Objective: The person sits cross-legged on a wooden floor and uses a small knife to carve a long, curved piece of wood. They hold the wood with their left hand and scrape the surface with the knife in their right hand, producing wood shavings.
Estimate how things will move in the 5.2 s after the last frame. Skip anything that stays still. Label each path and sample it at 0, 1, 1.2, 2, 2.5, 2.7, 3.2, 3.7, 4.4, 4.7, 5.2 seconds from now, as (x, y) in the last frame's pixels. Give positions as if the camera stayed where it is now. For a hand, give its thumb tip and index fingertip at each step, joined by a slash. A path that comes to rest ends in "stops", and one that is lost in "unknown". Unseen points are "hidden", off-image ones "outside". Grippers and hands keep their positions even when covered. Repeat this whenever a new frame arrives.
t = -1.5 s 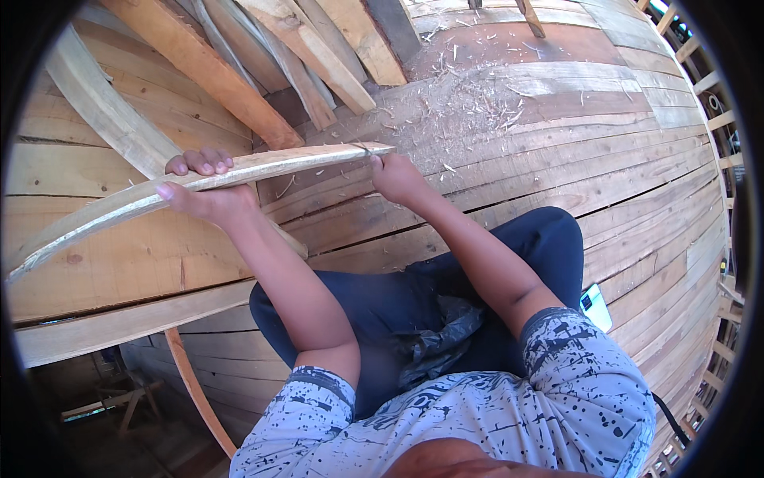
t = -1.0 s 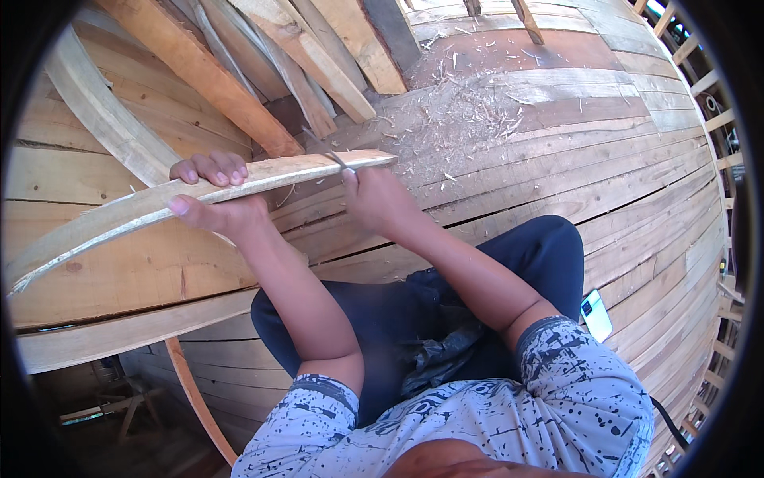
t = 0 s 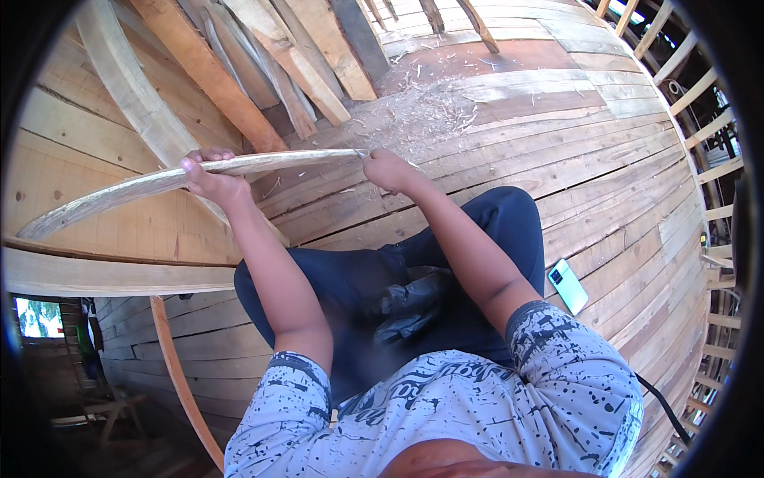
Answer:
long curved piece of wood: (197, 172) (176, 203) (169, 206) (160, 206) (158, 229) (156, 238) (163, 228) (166, 211) (168, 211) (173, 205) (185, 196)
small knife: (362, 155) (385, 138) (328, 180) (417, 127) (331, 182) (390, 139) (283, 187) (415, 126) (409, 128) (403, 146) (473, 117)
pile of wood shavings: (432, 110) (432, 110) (432, 110) (413, 115) (321, 134) (321, 134) (321, 134) (413, 113) (419, 114) (414, 116) (449, 101)
left hand: (184, 161)/(201, 159) (130, 217)/(154, 200) (126, 221)/(151, 205) (137, 198)/(167, 197) (118, 240)/(144, 225) (115, 264)/(142, 245) (122, 276)/(148, 246) (126, 237)/(158, 217) (122, 229)/(154, 218) (125, 224)/(154, 212) (129, 217)/(155, 211)
right hand: (362, 158)/(371, 169) (412, 156)/(391, 137) (359, 192)/(334, 176) (427, 143)/(424, 128) (358, 197)/(342, 182) (390, 168)/(387, 151) (300, 202)/(291, 189) (405, 152)/(410, 150) (417, 137)/(432, 145) (435, 166)/(420, 152) (477, 133)/(487, 137)

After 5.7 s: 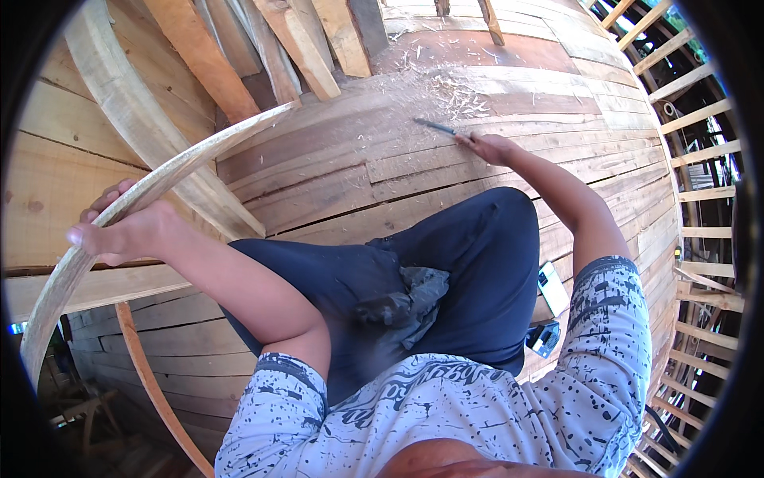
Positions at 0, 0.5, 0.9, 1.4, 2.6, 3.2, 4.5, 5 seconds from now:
long curved piece of wood: (141, 195) (141, 194) (140, 194) (137, 192) (138, 192) (139, 188) (122, 206) (121, 205)
small knife: (445, 129) (428, 159) (409, 167) (383, 147) (420, 95) (404, 89) (364, 126) (348, 140)
right hand: (463, 144)/(468, 139) (469, 165)/(444, 160) (456, 172)/(426, 166) (418, 168)/(400, 150) (431, 111)/(443, 124) (417, 112)/(420, 108) (404, 153)/(377, 131) (386, 167)/(366, 142)

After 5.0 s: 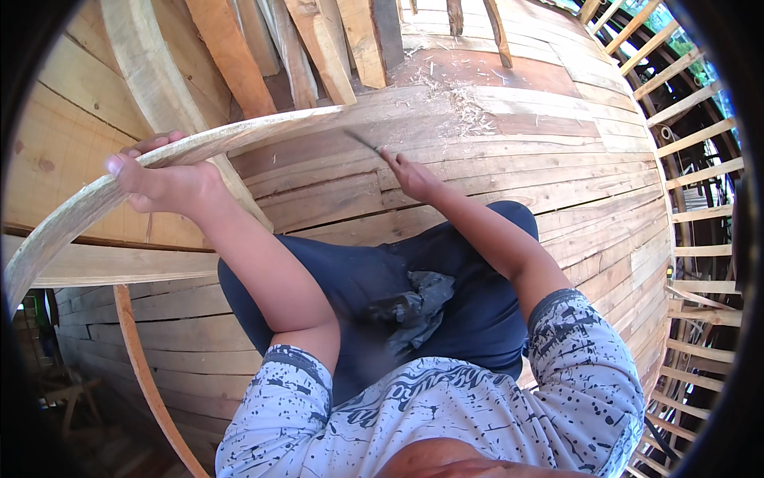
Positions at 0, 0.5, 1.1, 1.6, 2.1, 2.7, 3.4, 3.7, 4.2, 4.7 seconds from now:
long curved piece of wood: (170, 154) (163, 158) (173, 151) (172, 152) (165, 157) (163, 159) (171, 151) (184, 141) (193, 136) (190, 140)
small knife: (369, 145) (393, 134) (398, 165) (399, 172) (419, 146) (387, 189) (420, 159) (440, 144) (431, 163) (455, 171)
left hand: (106, 162)/(146, 153) (99, 168)/(143, 155) (109, 156)/(145, 149) (112, 151)/(151, 149) (102, 162)/(137, 154) (101, 167)/(135, 158) (107, 155)/(139, 149) (117, 143)/(149, 140) (133, 127)/(160, 131) (126, 132)/(155, 134)
right hand: (401, 172)/(385, 147) (431, 160)/(409, 136) (444, 180)/(418, 162) (444, 184)/(419, 169) (451, 174)/(432, 155) (432, 192)/(404, 190) (465, 173)/(436, 167) (474, 169)/(447, 158) (472, 172)/(444, 163) (493, 175)/(470, 163)

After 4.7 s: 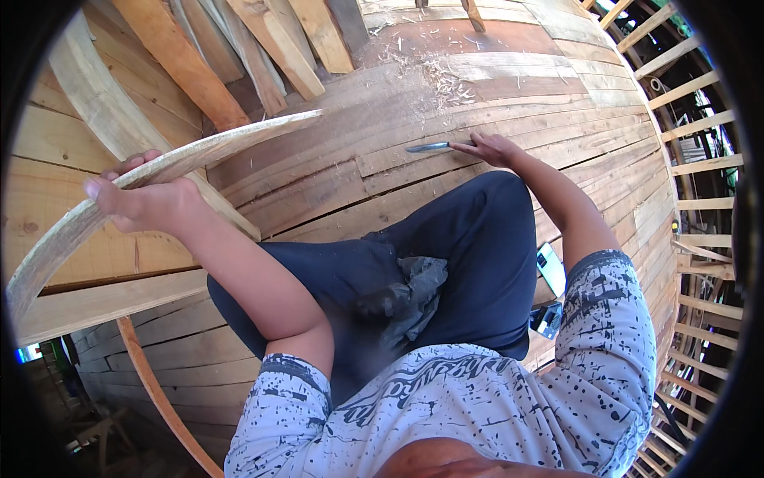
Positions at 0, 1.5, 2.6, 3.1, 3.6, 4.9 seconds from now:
long curved piece of wood: (149, 172) (212, 111) (232, 105) (236, 103) (226, 110) (222, 110)
small knife: (438, 146) (440, 94) (424, 97) (410, 96) (419, 105) (413, 107)
pile of wood shavings: (445, 84) (445, 76) (433, 69) stops
left hand: (87, 184)/(118, 173) (187, 83)/(208, 97) (195, 90)/(207, 94) (195, 84)/(206, 93) (182, 91)/(202, 100) (182, 88)/(204, 98)
right hand: (479, 145)/(453, 136) (475, 122)/(453, 94) (397, 117)/(431, 104) (389, 118)/(421, 107) (384, 133)/(423, 120) (380, 134)/(418, 120)

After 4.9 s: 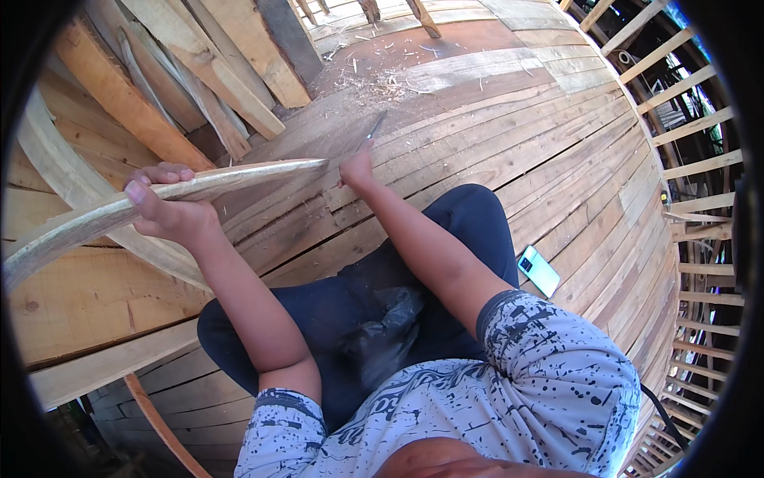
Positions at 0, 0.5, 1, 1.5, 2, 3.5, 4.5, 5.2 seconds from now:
small knife: (374, 130) (432, 117) (431, 111) (422, 91) (394, 98) (292, 161) (297, 165) (298, 156)
pile of wood shavings: (388, 85) (388, 85) (388, 85) (374, 87) (375, 90) (360, 91) stops
left hand: (129, 182)/(154, 180) (129, 181)/(153, 180) (123, 188)/(150, 182) (123, 190)/(146, 184) (127, 188)/(146, 180) (128, 200)/(150, 176) (108, 189)/(136, 187) (112, 196)/(146, 176)
right hand: (344, 164)/(381, 142) (394, 134)/(427, 123) (396, 125)/(427, 113) (404, 105)/(425, 93) (405, 118)/(400, 102) (308, 166)/(318, 192) (303, 162)/(314, 187) (309, 162)/(321, 191)

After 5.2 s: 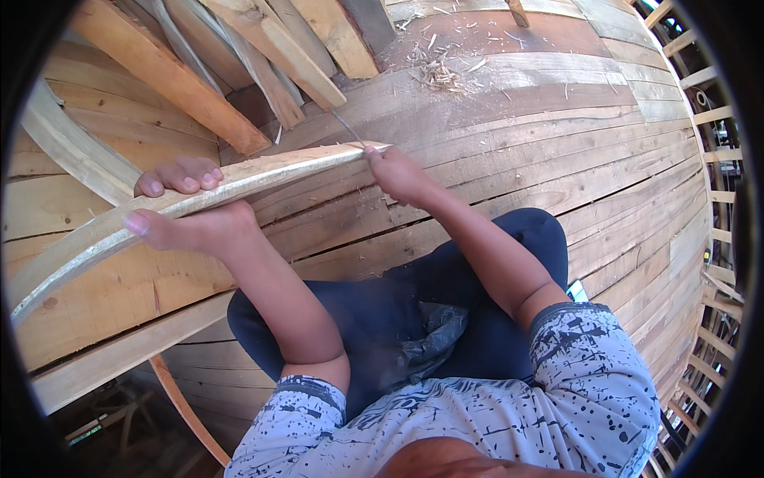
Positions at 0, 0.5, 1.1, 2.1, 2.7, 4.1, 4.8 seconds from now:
small knife: (358, 140) (327, 146) (357, 152) (376, 137) (317, 152) (331, 146) (391, 144)
left hand: (117, 236)/(162, 186) (116, 227)/(158, 186) (112, 218)/(153, 187) (111, 212)/(152, 185) (116, 235)/(155, 191) (114, 213)/(153, 189) (112, 207)/(154, 190)
right hand: (371, 151)/(379, 184) (354, 159)/(365, 186) (363, 153)/(377, 180) (380, 148)/(390, 173) (348, 162)/(366, 191) (362, 151)/(375, 177) (379, 157)/(392, 170)

